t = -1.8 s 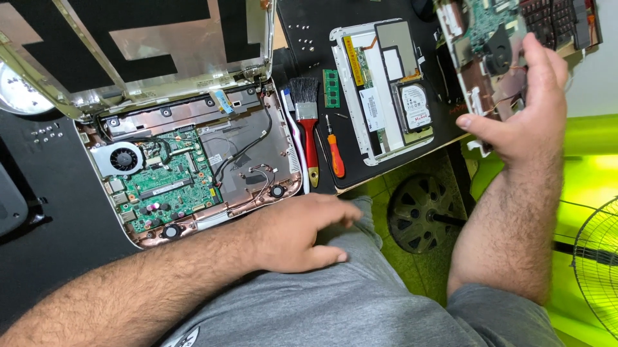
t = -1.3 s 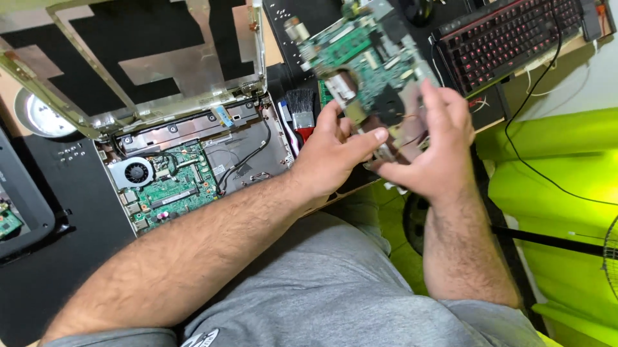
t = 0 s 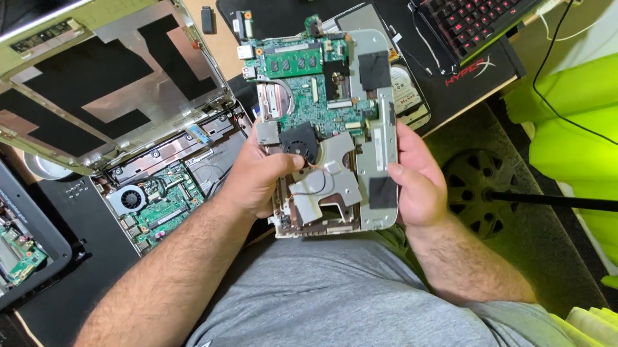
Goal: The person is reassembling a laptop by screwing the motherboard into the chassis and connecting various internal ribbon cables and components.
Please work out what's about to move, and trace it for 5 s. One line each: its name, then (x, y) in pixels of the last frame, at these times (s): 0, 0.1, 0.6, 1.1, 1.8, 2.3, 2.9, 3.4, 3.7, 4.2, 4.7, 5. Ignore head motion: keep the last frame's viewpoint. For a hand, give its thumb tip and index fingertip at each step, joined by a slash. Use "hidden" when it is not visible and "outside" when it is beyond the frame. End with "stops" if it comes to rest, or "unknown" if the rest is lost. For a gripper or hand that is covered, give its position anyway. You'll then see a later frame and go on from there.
motherboard assembly with metal frame and black fan: (326, 130) (325, 133) (326, 152) (280, 156) (268, 171) (248, 172) (251, 171) (252, 173) (250, 167) (280, 174) (367, 108) (385, 88)
hard drive in flat black-edged bracket: (398, 72) (398, 72) (398, 72) (398, 72) (431, 52) (384, 68) (383, 68) (387, 59) (379, 65) (344, 17) stops
left hand: (306, 170)/(294, 123) (304, 174)/(296, 126) (298, 189)/(295, 133) (257, 189)/(245, 137) (237, 208)/(230, 162) (226, 217)/(205, 154) (227, 219)/(210, 158) (226, 217)/(212, 155) (222, 215)/(205, 153) (259, 213)/(241, 159) (372, 133)/(342, 110) (385, 114)/(357, 99)
right hand: (385, 170)/(375, 118) (391, 166)/(379, 120) (379, 169)/(367, 150) (413, 90)/(424, 66) (422, 75)/(446, 44) (382, 103)/(398, 85) (379, 109)/(401, 81) (404, 94)/(405, 75) (381, 104)/(398, 80) (381, 129)/(379, 112) (388, 138)/(421, 81) (408, 102)/(435, 60)

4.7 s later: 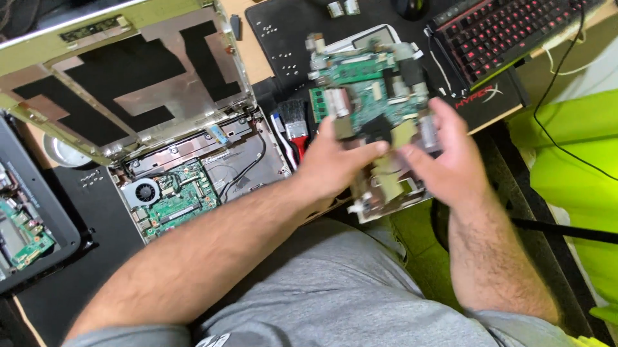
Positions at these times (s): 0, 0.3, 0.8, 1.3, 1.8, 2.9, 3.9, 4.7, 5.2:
motherboard assembly with metal frame and black fan: (379, 123) (395, 104) (387, 96) (358, 102) stops
green RAM module: (357, 70) (357, 70) (357, 70) (357, 70) (357, 70) (357, 70) (362, 60) (352, 62) (349, 60)
left hand: (386, 147)/(356, 123) (399, 130)/(371, 113) (388, 145)/(352, 107) (293, 243)/(310, 208) (168, 180)/(174, 180) stops
right hand: (399, 153)/(434, 102) (420, 121)/(447, 84) (413, 110)/(435, 76) (424, 104)/(442, 78) (404, 115)/(409, 90) (368, 80)/(377, 61) (378, 49)/(376, 44) (343, 66)/(347, 51) (336, 76)/(350, 49)

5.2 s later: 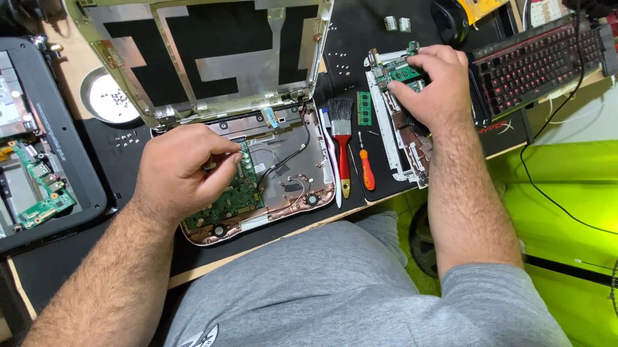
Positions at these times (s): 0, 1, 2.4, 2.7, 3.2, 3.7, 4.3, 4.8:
green RAM module: (404, 72) (402, 75) (221, 167) (210, 175) (217, 178) (215, 181) stops
left hand: (235, 153)/(237, 152) (172, 139)/(176, 139) (208, 168)/(212, 143) (198, 175)/(201, 168) (201, 180)/(200, 179) (199, 180)/(197, 178) (191, 190)/(196, 177) (196, 190)/(200, 180)
right hand: (390, 84)/(408, 62) (404, 81)/(401, 63) (220, 163)/(212, 162) (216, 167)/(211, 170) (226, 169)/(221, 170) (228, 179)/(221, 173) (229, 187)/(220, 174) (228, 188)/(232, 180)

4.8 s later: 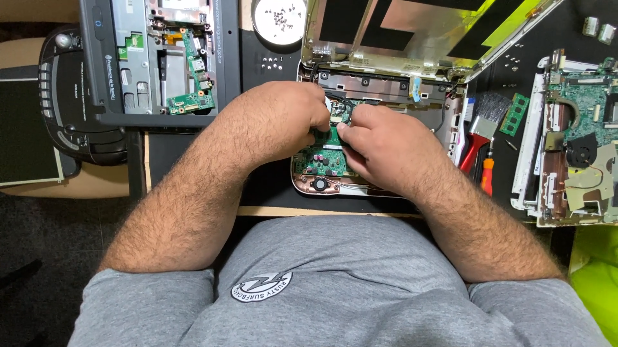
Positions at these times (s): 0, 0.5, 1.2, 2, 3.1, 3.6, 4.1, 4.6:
small wireless card with white label: (606, 33) (606, 33) (606, 33) (606, 33) (615, 32) (547, 81) (372, 139) (382, 139)
left hand: (312, 138)/(320, 129) (311, 140)/(311, 134) (327, 136)/(318, 131) (339, 127)/(339, 122) (340, 126)/(337, 121) (368, 137)/(385, 109) (370, 145)/(364, 126) (367, 127)/(367, 106)
right hand: (344, 148)/(350, 141) (350, 146)/(362, 147) (387, 144)/(389, 143) outside outside (553, 99)/(573, 15) (376, 156)/(369, 108) (389, 154)/(390, 141)

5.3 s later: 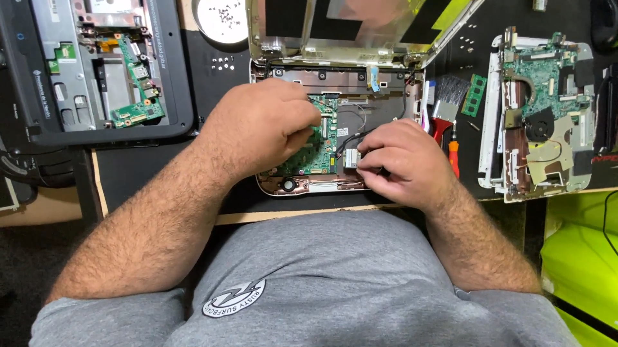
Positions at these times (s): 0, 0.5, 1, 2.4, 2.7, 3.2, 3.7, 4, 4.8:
small wireless card with white label: (351, 158) (340, 131) (332, 129) (332, 127) (331, 125) (334, 124) (336, 124) (336, 124) (330, 126)
left hand: (310, 129)/(302, 126) (307, 123)/(294, 123) (306, 126)/(298, 125) (316, 128)/(319, 134) (318, 129)/(320, 136) (318, 133)/(333, 129) (317, 131)/(330, 129) (319, 131)/(327, 132) (322, 132)/(312, 133)
right hand: (358, 167)/(362, 165) (345, 136)/(351, 139) (341, 133)/(345, 135) (341, 134)/(346, 133) (343, 127)/(348, 128) (341, 130)/(345, 127) (344, 128)/(344, 121) (347, 125)/(341, 116) (339, 120)/(347, 129)

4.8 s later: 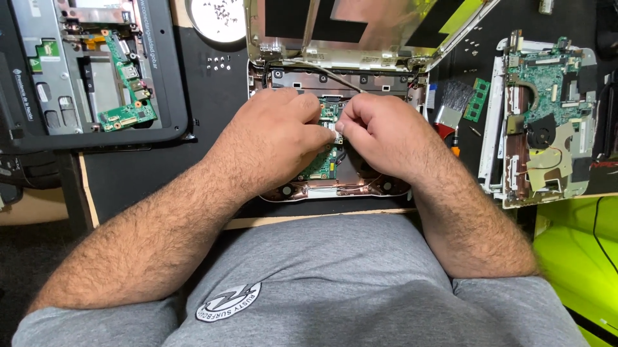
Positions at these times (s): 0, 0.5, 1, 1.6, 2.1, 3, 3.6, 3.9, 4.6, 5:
small wireless card with white label: (333, 133) (346, 129) (350, 144) (351, 151) (409, 132) outside (508, 4) stops
black sleeved internal cable: hidden hidden hidden hidden (381, 136) (381, 136) (381, 136) (344, 160) (342, 110) (334, 113)
left hand: (324, 137)/(313, 138) (332, 144)/(327, 122) (340, 154)/(338, 135) (338, 159)/(337, 137) (342, 154)/(338, 127) (301, 80)/(296, 76) (299, 77)/(293, 75) stops
right hand: (341, 124)/(349, 133) (351, 118)/(360, 131) (356, 134)/(354, 133) (351, 170)/(355, 156) (412, 143)/(414, 145) (507, 12)/(511, 4) (365, 165)/(356, 142) (349, 165)/(343, 155) (345, 117)/(343, 106) (339, 118)/(338, 110)

